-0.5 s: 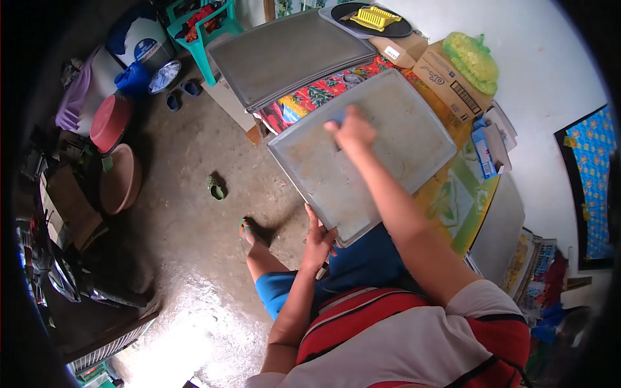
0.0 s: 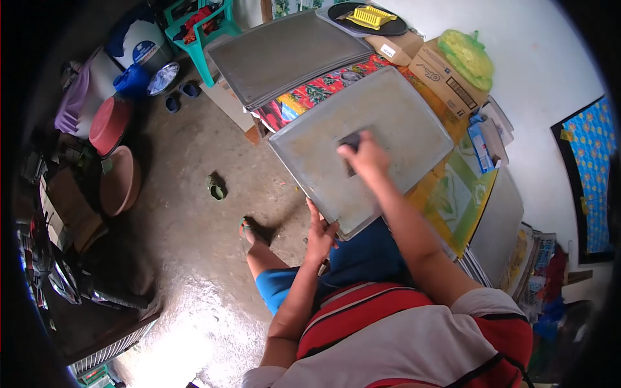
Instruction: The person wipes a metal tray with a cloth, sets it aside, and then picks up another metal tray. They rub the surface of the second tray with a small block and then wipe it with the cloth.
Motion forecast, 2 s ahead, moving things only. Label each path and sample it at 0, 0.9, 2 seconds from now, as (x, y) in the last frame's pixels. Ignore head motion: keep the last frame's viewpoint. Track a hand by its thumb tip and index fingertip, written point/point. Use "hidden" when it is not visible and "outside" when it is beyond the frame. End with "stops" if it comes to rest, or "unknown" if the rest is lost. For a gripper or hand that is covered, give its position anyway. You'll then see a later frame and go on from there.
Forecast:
small dark scrubbing block: (350, 148) (295, 172) (346, 162)
left hand: (335, 224)/(303, 201) (335, 223)/(327, 210) (346, 236)/(340, 226)
right hand: (343, 151)/(362, 139) (289, 176)/(306, 155) (337, 172)/(358, 149)

